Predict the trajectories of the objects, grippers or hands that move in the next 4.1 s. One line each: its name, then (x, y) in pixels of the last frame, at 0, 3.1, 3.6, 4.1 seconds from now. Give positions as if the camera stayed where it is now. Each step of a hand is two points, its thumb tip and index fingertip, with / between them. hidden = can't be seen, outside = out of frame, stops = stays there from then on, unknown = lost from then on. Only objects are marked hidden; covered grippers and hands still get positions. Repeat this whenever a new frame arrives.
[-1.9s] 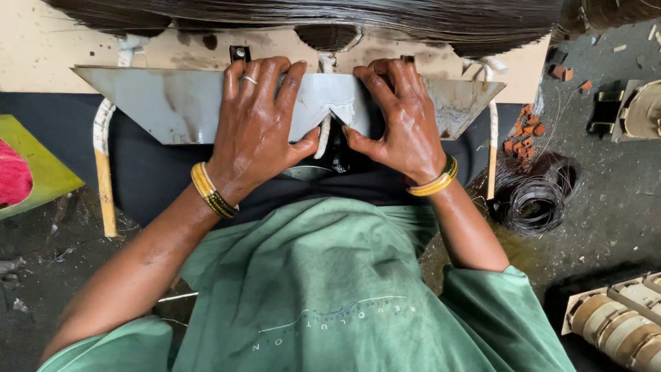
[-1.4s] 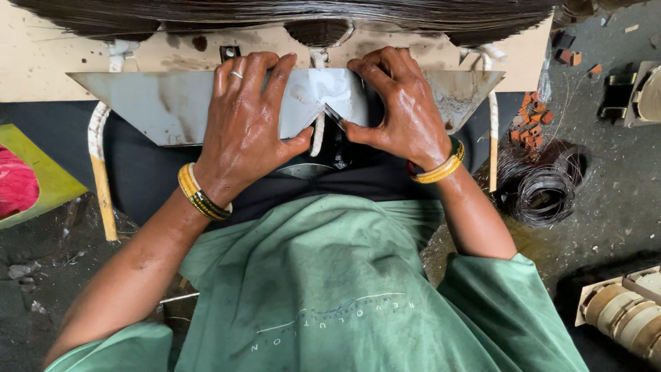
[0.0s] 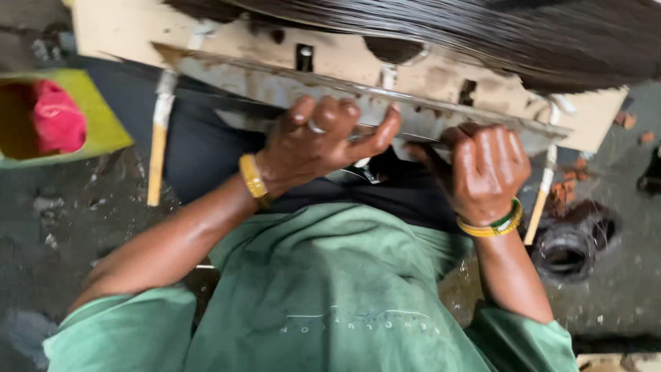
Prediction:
left hand: (358, 115)/(389, 112) (97, 36)/(107, 43) (126, 3)/(115, 13) (224, 43)/(220, 12)
right hand: (414, 148)/(454, 139) (465, 70)/(478, 60) (473, 67)/(484, 50) unknown

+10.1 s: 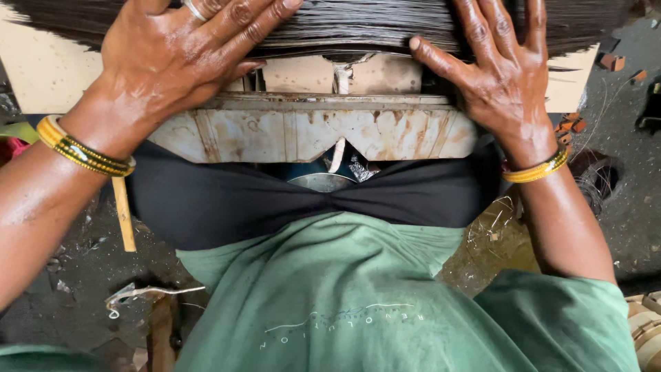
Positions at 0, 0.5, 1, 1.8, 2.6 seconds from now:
stack of notched trapezoid steel sheets: (322, 126) (322, 126) (322, 126) (322, 126) (320, 111)
left hand: (252, 56)/(275, 8) (241, 46)/(297, 10) (257, 83)/(299, 61) (273, 143)/(267, 84) (312, 146)/(312, 78)
right hand: (453, 60)/(415, 40) (454, 75)/(419, 56) (462, 110)/(445, 87) (454, 99)/(457, 75) (363, 164)/(376, 74)

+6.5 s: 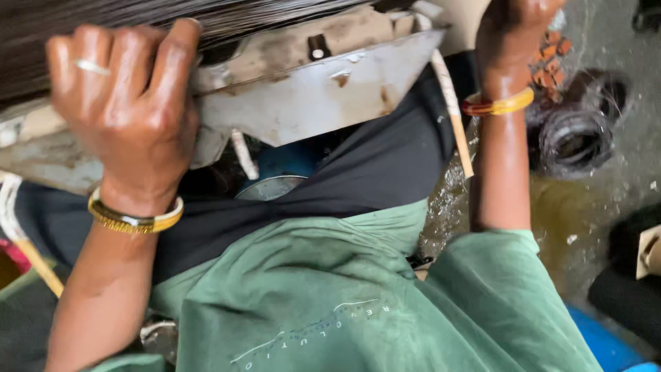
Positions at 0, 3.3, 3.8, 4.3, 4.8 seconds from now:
left hand: (157, 68)/(175, 41) (113, 68)/(121, 51) (41, 94)/(42, 97) (41, 92)/(44, 90) (57, 102)/(51, 95)

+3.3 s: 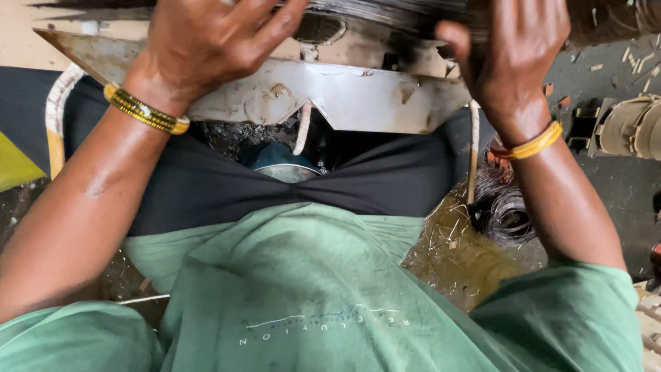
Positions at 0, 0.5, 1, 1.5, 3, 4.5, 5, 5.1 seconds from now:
left hand: (257, 14)/(274, 4) (181, 7)/(185, 10) (182, 6)/(193, 5) (186, 21)/(195, 12) (162, 35)/(193, 2) (141, 21)/(134, 15) (158, 7)/(154, 16) (158, 2)/(153, 12)

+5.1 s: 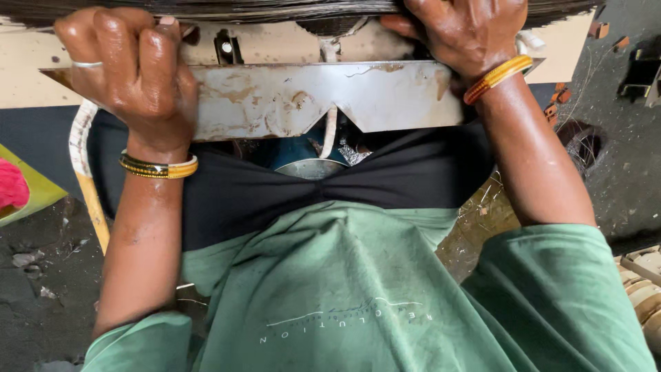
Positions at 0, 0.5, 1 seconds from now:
stack of notched trapezoid steel sheets: (310, 95) (308, 88) (306, 81)
left hand: (167, 17)/(164, 33) (284, 116)/(268, 69) (298, 126)/(283, 61)
right hand: (400, 26)/(418, 4) (378, 99)/(396, 55) (358, 119)/(369, 52)

